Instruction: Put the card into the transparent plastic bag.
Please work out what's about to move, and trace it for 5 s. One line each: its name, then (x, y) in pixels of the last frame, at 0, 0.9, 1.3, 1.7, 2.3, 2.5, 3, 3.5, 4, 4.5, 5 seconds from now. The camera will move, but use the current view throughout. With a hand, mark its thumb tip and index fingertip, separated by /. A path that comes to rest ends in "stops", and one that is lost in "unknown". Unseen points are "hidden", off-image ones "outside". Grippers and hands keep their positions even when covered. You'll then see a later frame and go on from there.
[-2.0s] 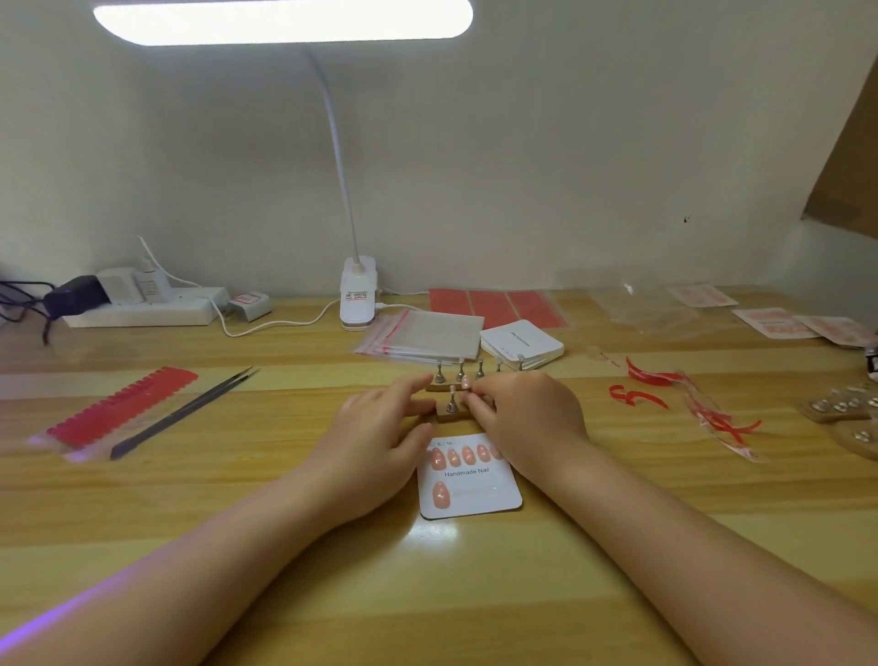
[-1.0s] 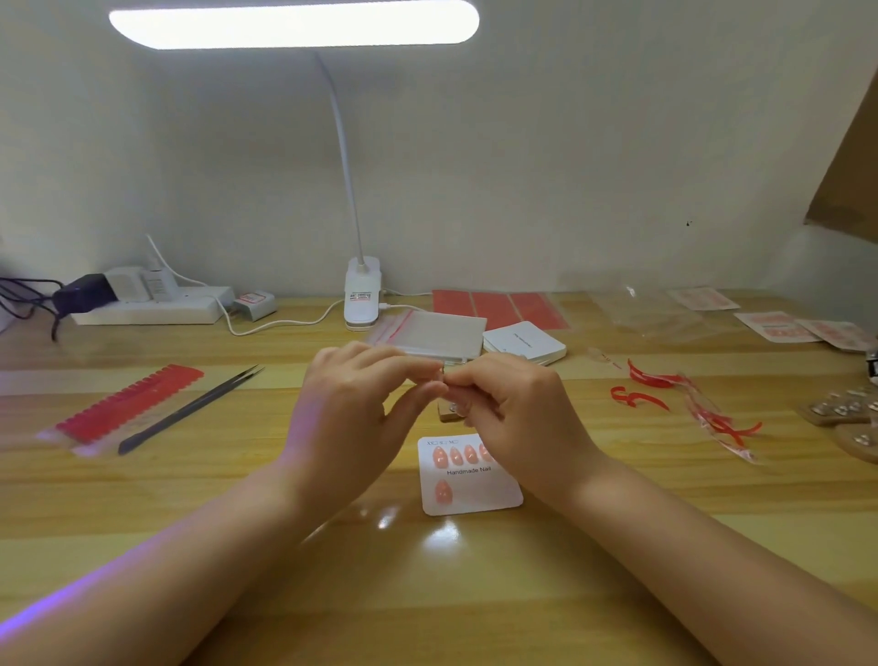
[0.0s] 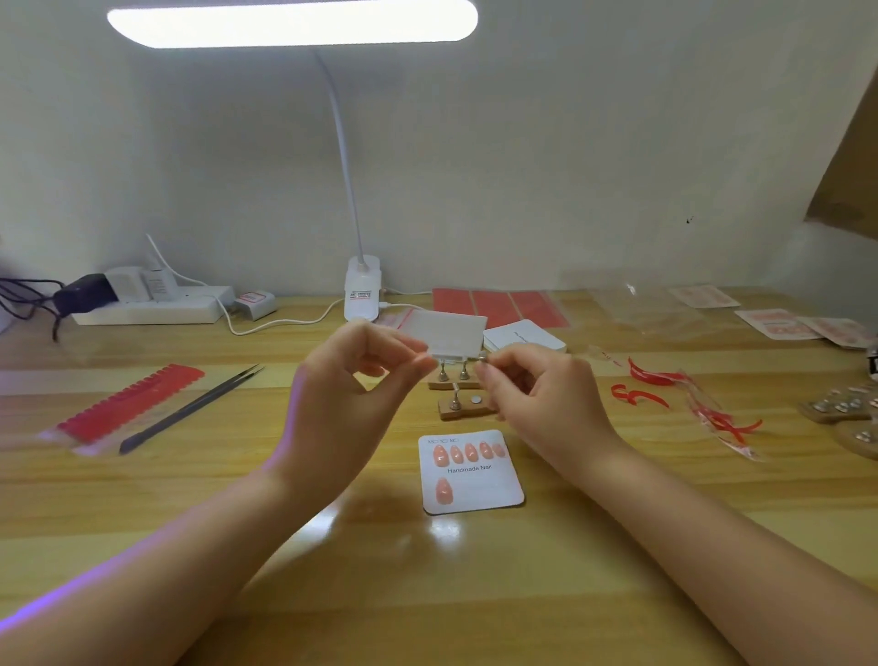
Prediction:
white nail display card: (471, 471) (471, 471) (471, 471) (471, 471) (471, 474) (476, 469) (447, 398) (448, 387) (482, 314) (481, 296) (469, 311)
pink press-on nail: (429, 356) (432, 389) hidden hidden hidden hidden hidden hidden hidden (418, 298) (446, 323)
small metal nail holder peg: (476, 361) (479, 399) (479, 398) (470, 398) stops
left hand: (431, 363)/(415, 360) (433, 395)/(439, 368) (437, 406)/(444, 385) (432, 405)/(439, 400) (425, 394)/(427, 387) (419, 390)/(424, 383) (409, 369)/(412, 354) (390, 341)/(403, 323) (374, 302)/(393, 304) (403, 291)/(399, 283) (429, 316)/(423, 311)
right hand: (481, 365)/(479, 378) (478, 389)/(482, 395) (478, 390)/(476, 391) (474, 400)/(463, 390) (473, 507)/(453, 423) (477, 507)/(465, 417) (431, 425)/(466, 339) (444, 385)/(439, 368) (479, 314)/(470, 301) (477, 297)/(479, 280) (458, 303)/(457, 297)

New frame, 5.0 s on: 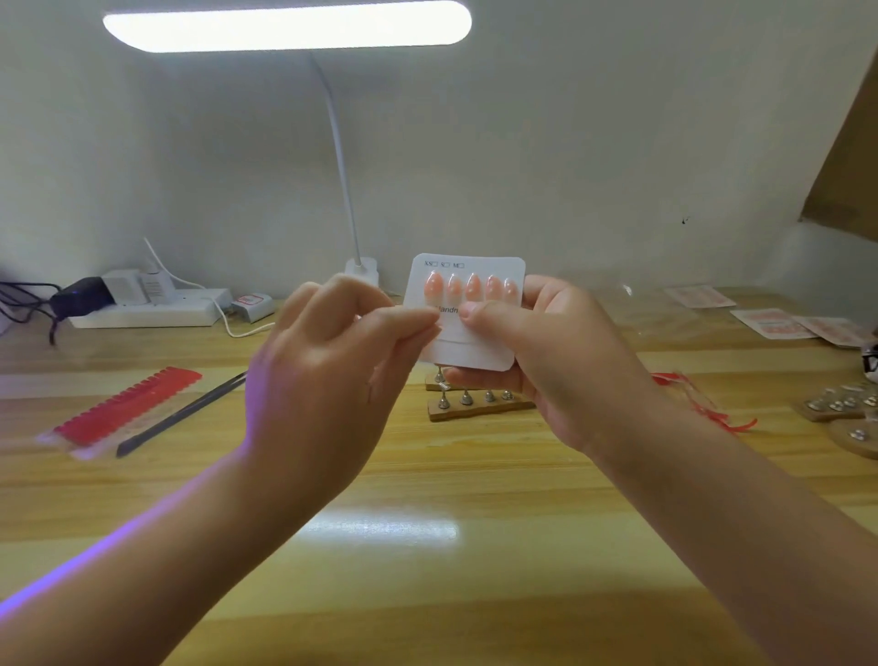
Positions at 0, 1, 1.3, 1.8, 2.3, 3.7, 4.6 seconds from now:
white nail display card: (464, 312) (467, 305) (464, 303) (464, 311) (463, 317) (459, 449) (459, 449)
pink press-on nail: (440, 324) (445, 326) (450, 331) (448, 339) (451, 345) (452, 462) (452, 462)
small metal nail holder peg: (488, 397) (488, 397) (488, 397) (488, 397) (488, 397) (490, 396) (479, 379)
left hand: (424, 317)/(418, 312) (427, 324)/(437, 299) (414, 302)/(436, 320) (419, 314)/(439, 318) (421, 323)/(438, 343) (429, 421)/(420, 415) (436, 404)/(437, 371)
right hand: (453, 304)/(452, 298) (458, 303)/(459, 292) (453, 305)/(448, 283) (434, 341)/(453, 300) (442, 341)/(448, 301) (487, 383)/(500, 398) (479, 387)/(475, 385)

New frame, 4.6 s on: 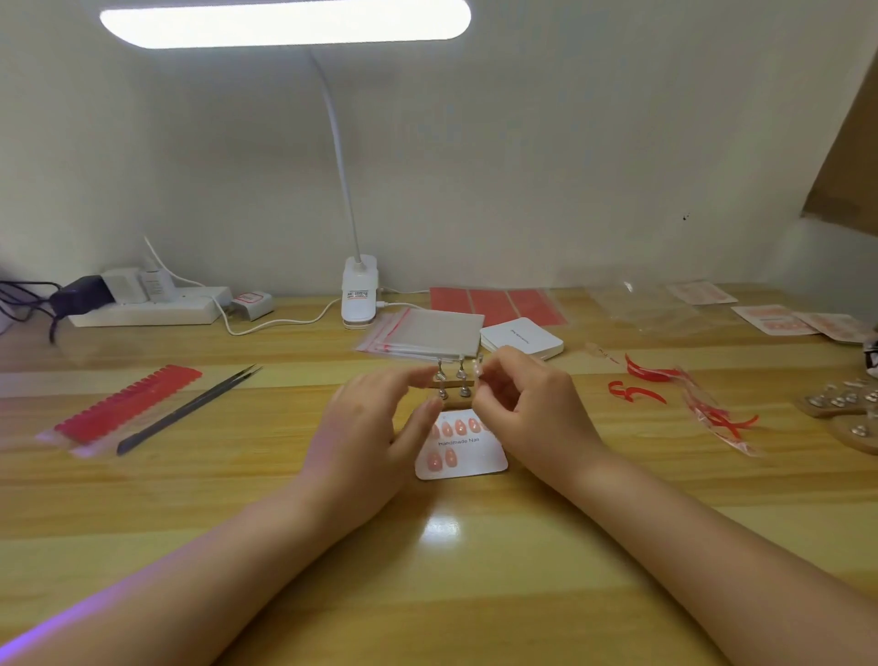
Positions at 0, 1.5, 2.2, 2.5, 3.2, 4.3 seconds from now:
pink press-on nail: (471, 368) (440, 387) (441, 393) (438, 393) (435, 385) (428, 383)
small metal nail holder peg: (479, 376) (446, 396) (446, 396) (444, 396) (443, 386) (481, 367)
left hand: (436, 401)/(437, 368) (433, 393)/(435, 390) (437, 399)/(437, 385) (436, 399)/(431, 386) (438, 388)/(425, 376) (427, 383)/(423, 378)
right hand: (479, 384)/(475, 382) (455, 405)/(456, 411) (450, 401)/(454, 405) (448, 403)/(453, 407) (445, 391)/(444, 396) (480, 367)/(484, 380)

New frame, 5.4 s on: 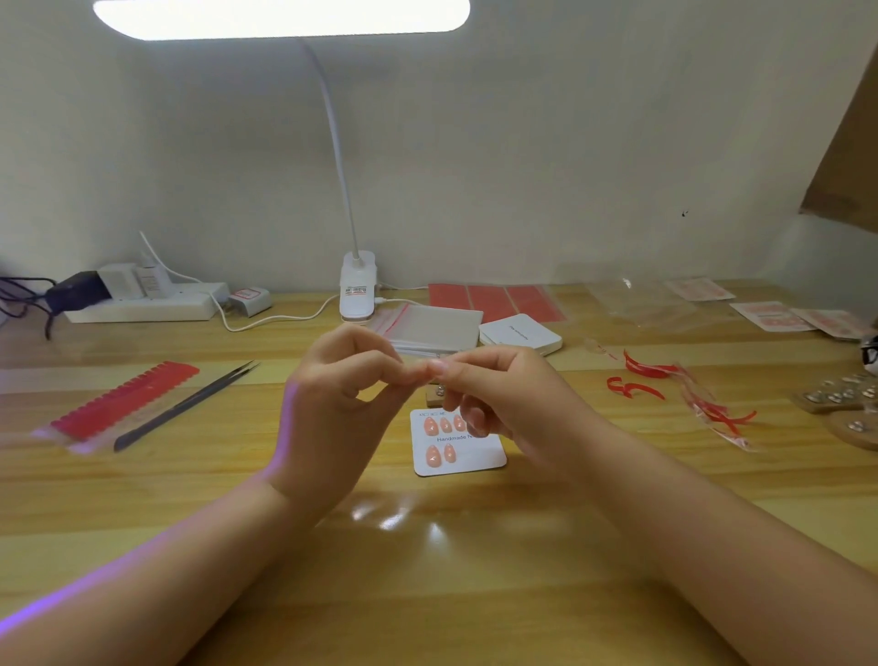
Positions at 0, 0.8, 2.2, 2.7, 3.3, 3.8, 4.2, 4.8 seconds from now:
pink press-on nail: (429, 368) (421, 347) (419, 363) (421, 350) (432, 350) (426, 355) (418, 362) (414, 371)
left hand: (427, 371)/(416, 369) (410, 343)/(415, 335) (407, 356)/(397, 371) (399, 330)/(397, 349) (366, 324)/(364, 385) (415, 337)/(422, 351) (406, 354)/(407, 370) (405, 351)/(414, 388)
right hand: (428, 366)/(420, 377) (424, 354)/(420, 367) (424, 359)/(430, 382) (423, 351)/(432, 373) (430, 347)/(433, 371) (426, 350)/(430, 369) (415, 361)/(422, 375) (423, 369)/(419, 374)

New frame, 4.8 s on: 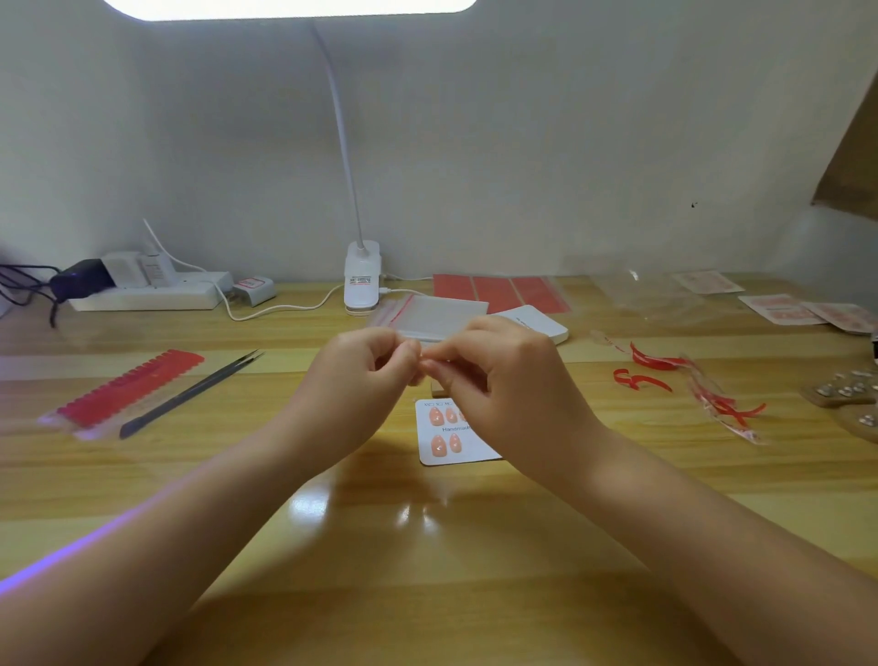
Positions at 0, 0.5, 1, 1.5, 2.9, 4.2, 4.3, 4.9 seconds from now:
white nail display card: (464, 431) (464, 431) (464, 431) (463, 430) (449, 281) (441, 285) (440, 287) (448, 280)
pink press-on nail: (456, 445) (456, 445) (456, 445) (456, 444) (435, 305) hidden hidden hidden
pink press-on nail: (420, 360) (453, 340) (443, 339) (436, 376) (390, 278) (443, 309) (442, 309) (449, 305)
left hand: (411, 341)/(421, 377) (429, 339)/(439, 304) (451, 356)/(438, 330) (451, 385)/(431, 369) (401, 287)/(379, 264) (446, 317)/(433, 294) (447, 315)/(433, 298) (425, 311)/(431, 275)
right hand: (430, 358)/(425, 363) (457, 328)/(442, 349) (478, 290)/(459, 355) (456, 459)/(512, 438) (470, 312)/(472, 303) (463, 292)/(467, 295) (462, 293)/(463, 295) (472, 289)/(469, 294)

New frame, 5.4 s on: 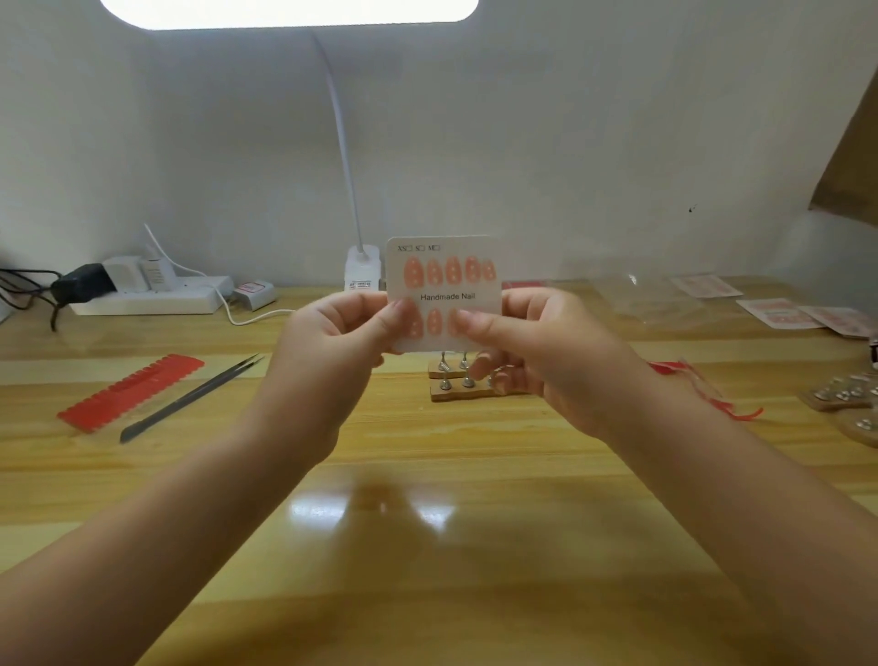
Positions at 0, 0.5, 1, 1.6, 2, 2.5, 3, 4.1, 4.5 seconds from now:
white nail display card: (444, 294) (450, 317) (449, 326) (474, 431) (471, 443) stops
pink press-on nail: (435, 323) (441, 345) (441, 352) (463, 449) (461, 457) stops
pink press-on nail: (456, 323) (460, 343) (459, 351) (480, 454) stops
pink press-on nail: hidden hidden hidden hidden (511, 367) (507, 370) (451, 375) (438, 384) (434, 375)
small metal nail holder peg: (509, 379) (509, 379) (509, 379) (509, 379) (513, 377) (511, 378) (458, 382) (448, 383) (444, 383)
left hand: (413, 300)/(429, 303) (417, 323)/(425, 339) (419, 333)/(425, 342) (456, 412)/(439, 418) (454, 420)/(434, 421) (446, 426)/(441, 417) (449, 395)/(443, 350) (441, 388)/(445, 373) (425, 373)/(440, 370)
right hand: (450, 322)/(450, 322) (452, 342)/(447, 337) (453, 349)/(451, 343) (518, 365)/(531, 390) (504, 367)/(521, 381) (508, 364)/(511, 381) (462, 382)/(455, 377) (453, 388)/(450, 385) (453, 387)/(447, 383)

